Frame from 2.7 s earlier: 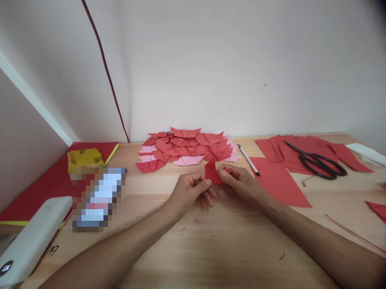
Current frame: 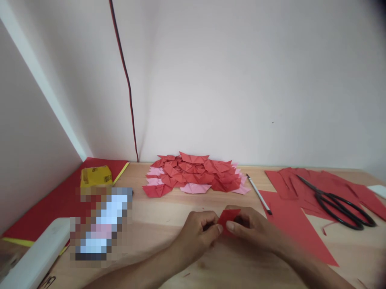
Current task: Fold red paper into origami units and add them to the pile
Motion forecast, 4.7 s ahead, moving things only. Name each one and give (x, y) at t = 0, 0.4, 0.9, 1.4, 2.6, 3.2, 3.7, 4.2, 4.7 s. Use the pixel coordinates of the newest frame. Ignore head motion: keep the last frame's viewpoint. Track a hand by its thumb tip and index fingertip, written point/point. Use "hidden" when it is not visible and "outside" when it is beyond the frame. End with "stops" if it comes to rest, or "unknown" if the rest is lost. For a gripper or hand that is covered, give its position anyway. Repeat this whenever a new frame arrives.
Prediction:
folded red origami paper: (228, 218) (233, 222) (234, 230) (223, 208) (228, 209) (227, 213) stops
left hand: (223, 228)/(216, 238) (222, 233)/(213, 241) (223, 236)/(214, 240) (221, 212)/(214, 222) (230, 221)/(226, 232) (231, 230)/(227, 238) (229, 228)/(226, 237) (224, 227)/(226, 235) (224, 227)/(225, 236)
right hand: (224, 226)/(228, 234) (220, 227)/(235, 237) (221, 222)/(230, 233) (223, 217)/(224, 229) (224, 213)/(233, 233) (222, 219)/(230, 244) (222, 221)/(230, 247) (224, 215)/(235, 235) (224, 217)/(236, 235)

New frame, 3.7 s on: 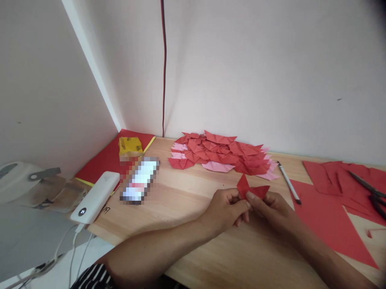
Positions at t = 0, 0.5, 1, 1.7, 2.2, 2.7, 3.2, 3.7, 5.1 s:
folded red origami paper: (250, 190) (248, 189) (249, 190) (254, 193) (253, 192) (249, 191) (256, 195) (257, 196) (252, 189)
left hand: (252, 204)/(246, 210) (246, 202)/(247, 209) (246, 202)/(246, 209) (250, 209)/(244, 216) (247, 206)/(243, 212) (245, 202)/(239, 209) (254, 206)/(248, 214) (255, 212)/(249, 218) (250, 201)/(247, 207)
right hand: (245, 196)/(249, 219) (247, 192)/(255, 211) (246, 194)/(255, 212) (245, 195)/(251, 215) (245, 195)/(263, 213) (246, 193)/(255, 207) (246, 201)/(255, 219) (247, 195)/(253, 210) (247, 196)/(258, 211)

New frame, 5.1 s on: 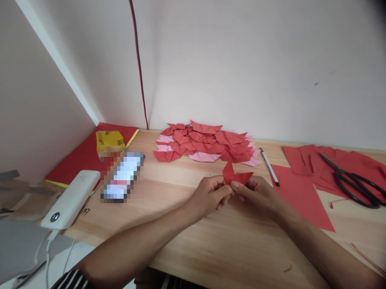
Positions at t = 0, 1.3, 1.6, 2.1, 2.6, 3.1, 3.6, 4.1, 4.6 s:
folded red origami paper: (235, 177) (239, 180) (241, 183) (242, 190) (243, 182) (230, 172) (225, 172) (226, 174) (226, 176)
left hand: (233, 188)/(231, 194) (233, 194)/(230, 200) (230, 198)/(230, 204) (232, 198)/(225, 203) (239, 195)/(231, 203) (234, 185)/(232, 175) (227, 175)/(224, 177) (230, 178)/(226, 180) (228, 184)/(229, 176)
right hand: (231, 184)/(241, 197) (232, 182)/(241, 199) (230, 189)/(238, 201) (236, 178)/(245, 196) (240, 194)/(227, 185) (234, 178)/(238, 182) (240, 179)/(231, 170) (236, 183)/(231, 178) (235, 184)/(230, 185)

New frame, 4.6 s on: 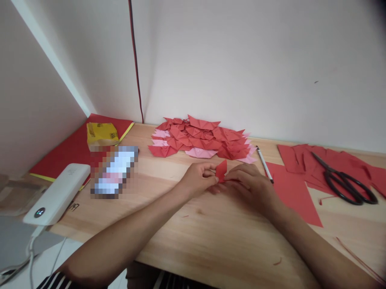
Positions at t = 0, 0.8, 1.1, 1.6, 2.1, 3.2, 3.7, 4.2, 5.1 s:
folded red origami paper: (222, 173) (223, 173) (224, 173) (224, 171) (223, 172) (228, 173) stops
left hand: (224, 180)/(225, 173) (223, 184)/(223, 167) (222, 185)/(222, 167) (222, 179)/(221, 166) (223, 182)/(221, 174) (227, 182)/(224, 171) (226, 183)/(225, 177) (226, 186)/(223, 191) (225, 186)/(220, 193)

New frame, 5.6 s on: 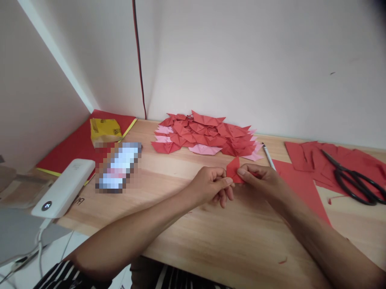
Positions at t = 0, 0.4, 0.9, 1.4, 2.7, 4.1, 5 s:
left hand: (237, 180)/(231, 186) (234, 176)/(228, 182) (228, 174)/(232, 173) (231, 177)/(235, 178) (232, 175)/(226, 172) (230, 178)/(225, 166) (232, 178)/(225, 168)
right hand: (238, 170)/(243, 183) (235, 172)/(233, 173) (237, 172)/(236, 178) (234, 175)/(233, 179) (232, 177)/(232, 185) (232, 178)/(231, 181) (231, 179)/(231, 184)

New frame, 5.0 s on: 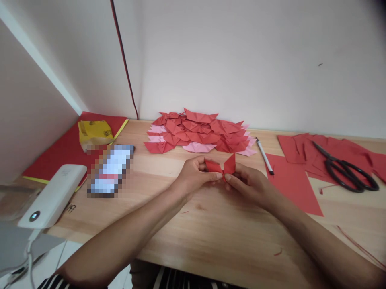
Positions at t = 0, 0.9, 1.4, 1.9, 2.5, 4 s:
left hand: (226, 175)/(219, 165) (223, 174)/(219, 168) (224, 175)/(220, 168) (225, 173)/(219, 178) (228, 174)/(220, 179) (224, 168)/(220, 173)
right hand: (226, 176)/(226, 182) (224, 179)/(222, 180) (225, 180)/(224, 182) (223, 182)/(219, 182) (221, 184)/(216, 183) (227, 170)/(226, 176)

